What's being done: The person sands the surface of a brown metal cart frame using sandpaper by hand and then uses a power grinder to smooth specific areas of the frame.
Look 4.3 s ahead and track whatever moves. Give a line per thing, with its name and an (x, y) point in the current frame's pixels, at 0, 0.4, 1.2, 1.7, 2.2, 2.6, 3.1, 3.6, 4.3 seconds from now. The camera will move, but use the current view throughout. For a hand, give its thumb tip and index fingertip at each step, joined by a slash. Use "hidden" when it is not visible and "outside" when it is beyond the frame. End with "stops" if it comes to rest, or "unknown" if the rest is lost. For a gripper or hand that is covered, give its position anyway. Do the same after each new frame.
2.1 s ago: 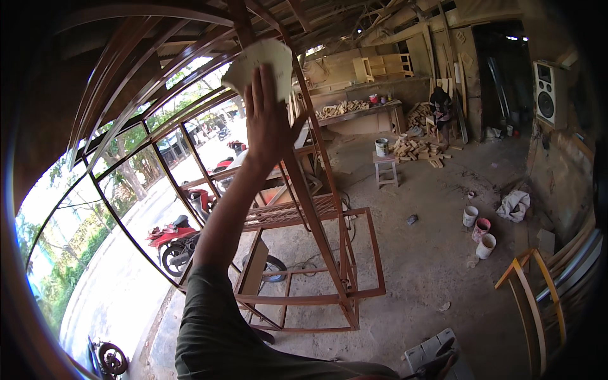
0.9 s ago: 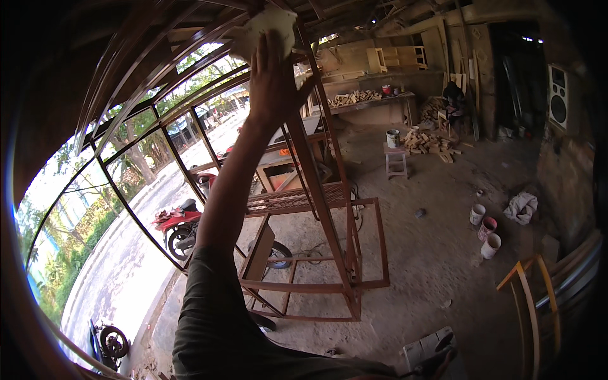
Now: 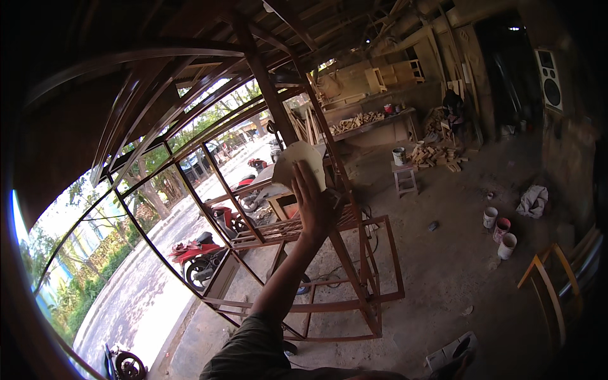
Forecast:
sheet of sandpaper: (299, 166) hidden hidden (315, 373) (312, 369) (306, 369) (317, 372) (372, 347) (369, 301)
corded angle grinder: (454, 365) (459, 366) (447, 377) outside outside outside outside stops
left hand: (346, 192)/(319, 179) (365, 351)/(360, 331) (353, 357)/(346, 352) (344, 368)/(338, 364) (315, 375)/(310, 375) (310, 374)/(303, 376) (311, 370)/(319, 365) (362, 336)/(367, 324) (298, 341)/(315, 340)
right hand: (463, 348)/(449, 354) (462, 351)/(448, 357) (461, 364)/(447, 371) outside outside (471, 379)/outside outside (398, 348)/(378, 346) (357, 305)/(373, 297)

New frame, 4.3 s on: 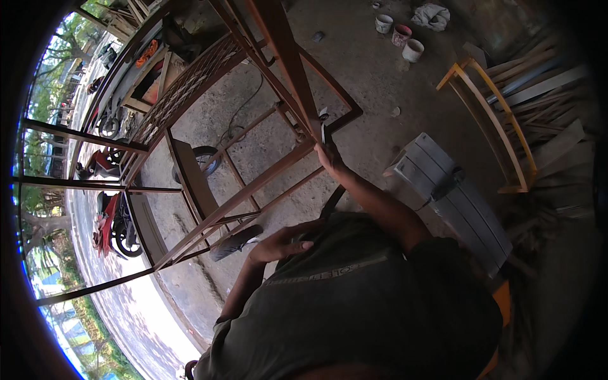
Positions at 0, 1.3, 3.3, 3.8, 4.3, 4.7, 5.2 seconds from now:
sheet of sandpaper: (323, 134) outside (312, 127) (247, 48) hidden hidden hidden
left hand: (310, 245)/(320, 225) (314, 110)/(306, 90) (301, 85)/(282, 100) (240, 72)/(153, 121) (256, 140)/(220, 131) (263, 161)/(215, 171) (276, 160)/(243, 155)
right hand: (312, 146)/(322, 127) (222, 27)/outside (334, 127)/(322, 137) (328, 47)/(264, 58) unknown

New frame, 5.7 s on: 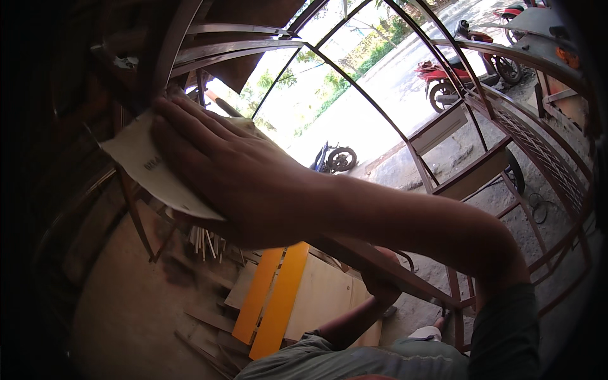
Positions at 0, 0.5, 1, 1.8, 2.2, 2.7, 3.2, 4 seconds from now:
sheet of sandpaper: (166, 166) (424, 292) (339, 265) (467, 316) (502, 301) (418, 298) (461, 302) (309, 246)
left hand: (357, 268)/(369, 240) (357, 263)/(356, 214) (347, 258)/(349, 211) (314, 281)/(345, 222) (402, 268)/(359, 254) (327, 235)/(310, 234) (308, 233)/(287, 233) (274, 250)/(288, 216)
right hand: (204, 202)/(171, 120) (417, 324)/(428, 283) (366, 310)/(357, 253) (464, 332)/(470, 312) (492, 319)/(493, 310) (430, 331)/(435, 298) (447, 317)/(463, 297) (343, 278)/(314, 213)

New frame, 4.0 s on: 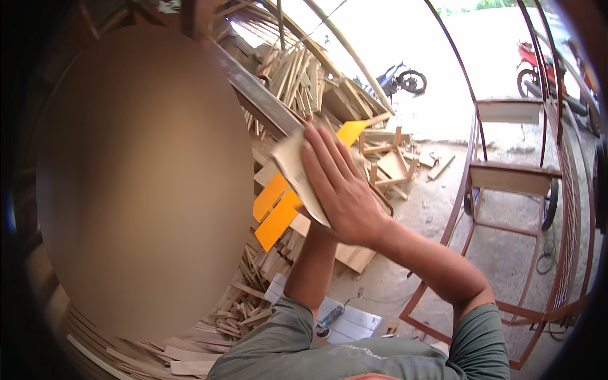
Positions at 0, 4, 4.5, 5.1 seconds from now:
sheet of sandpaper: (302, 173) (514, 355) (477, 342) (478, 338)
left hand: (282, 162)/(307, 135) (298, 188)/(335, 157) (365, 231)/(385, 212) (409, 266)/(399, 251)
right hand: (321, 207)/(314, 150) (507, 365)/(523, 352) (462, 354)/(467, 354) (463, 354)/(474, 350)

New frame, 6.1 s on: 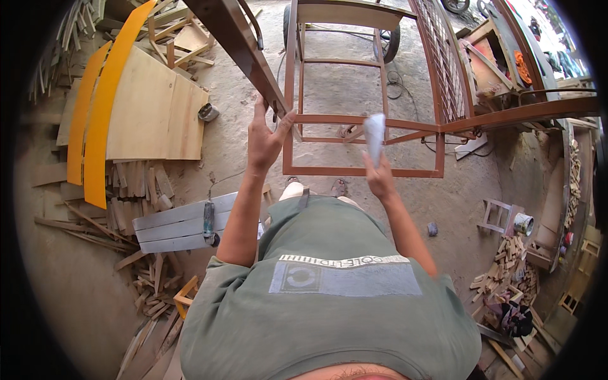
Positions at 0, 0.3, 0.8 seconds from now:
sheet of sandpaper: (374, 136) (307, 126) (457, 187)
left hand: (291, 112)/(265, 92) (278, 117)/(263, 121) (335, 141)/(321, 111)
right hand: (366, 154)/(368, 141) (321, 136)/(311, 114) (447, 192)/(450, 186)

